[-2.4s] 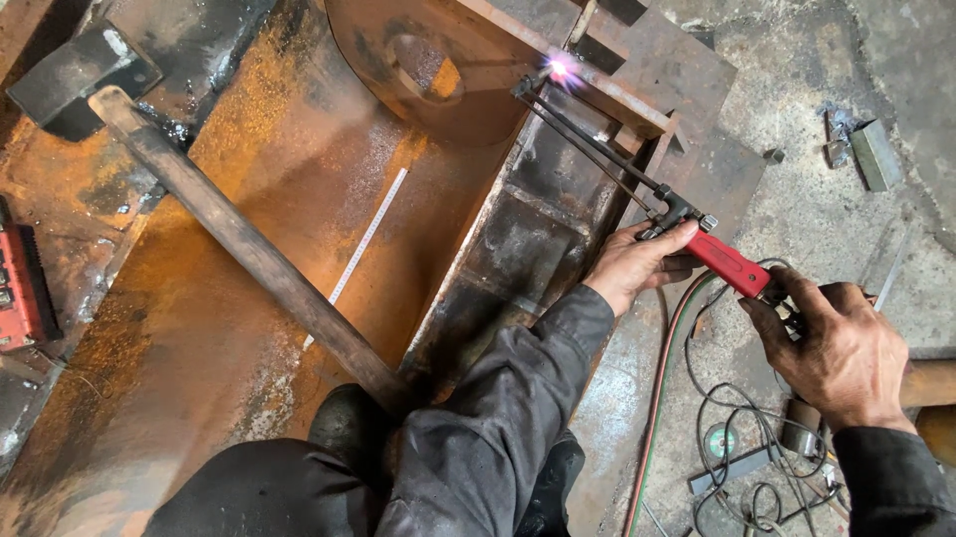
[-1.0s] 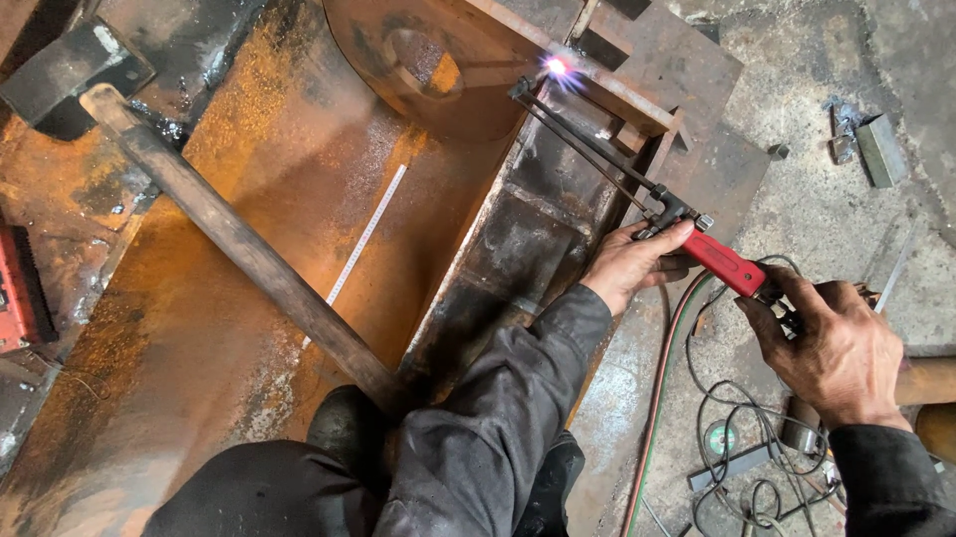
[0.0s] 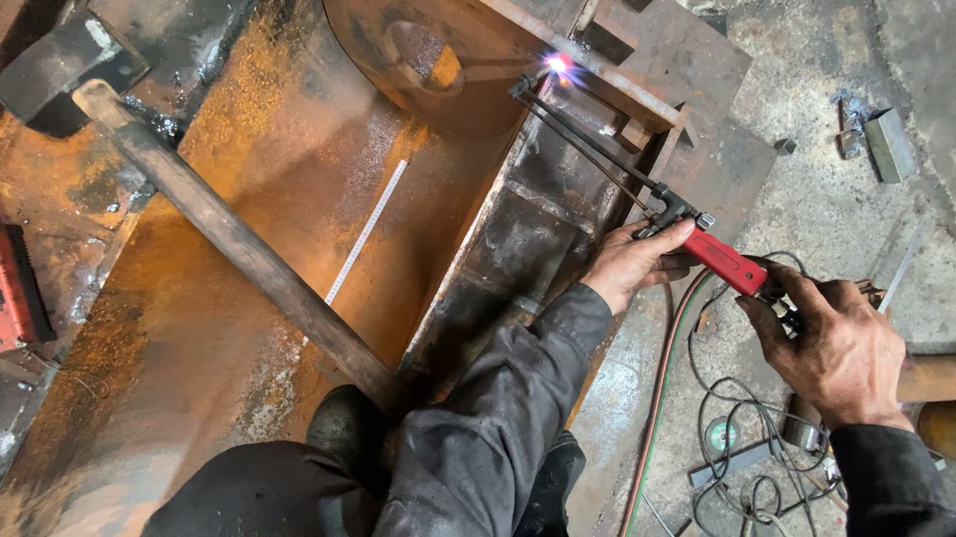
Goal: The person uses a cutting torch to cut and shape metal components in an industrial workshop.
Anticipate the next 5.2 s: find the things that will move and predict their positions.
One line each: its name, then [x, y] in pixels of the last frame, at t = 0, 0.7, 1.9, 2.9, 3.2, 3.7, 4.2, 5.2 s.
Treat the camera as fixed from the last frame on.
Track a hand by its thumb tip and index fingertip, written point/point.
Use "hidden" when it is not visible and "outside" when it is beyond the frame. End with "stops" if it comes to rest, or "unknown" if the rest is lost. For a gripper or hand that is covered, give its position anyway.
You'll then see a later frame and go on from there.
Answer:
red-handled cutting torch: [680, 215] [679, 215] [679, 213] [679, 244] [692, 257] [670, 260] [671, 257] [663, 251]
left hand: [683, 228]/[690, 227] [683, 226]/[691, 226] [683, 226]/[687, 225] [673, 381]/[651, 324] [503, 525]/[511, 443] [490, 510]/[504, 434] [504, 510]/[518, 438] [546, 498]/[547, 448]
right hand: [747, 308]/[774, 272] [746, 307]/[775, 269] [746, 306]/[774, 272] [705, 340]/[699, 341] [717, 350]/[712, 354] [691, 349]/[686, 350] [687, 343]/[677, 345] [675, 335]/[665, 336]

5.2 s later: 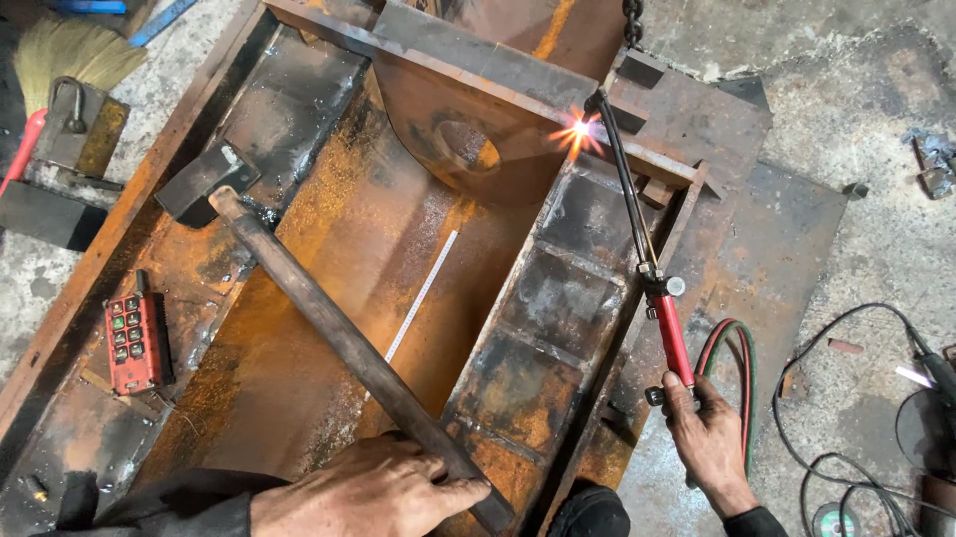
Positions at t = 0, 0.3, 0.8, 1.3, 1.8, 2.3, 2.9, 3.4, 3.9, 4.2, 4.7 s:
left hand: [450, 525]/[476, 481] [454, 533]/[477, 492] [455, 530]/[480, 491] [457, 528]/[479, 492] [458, 531]/[483, 491] outside/[483, 495] [457, 535]/[478, 491] outside/[472, 492] stops

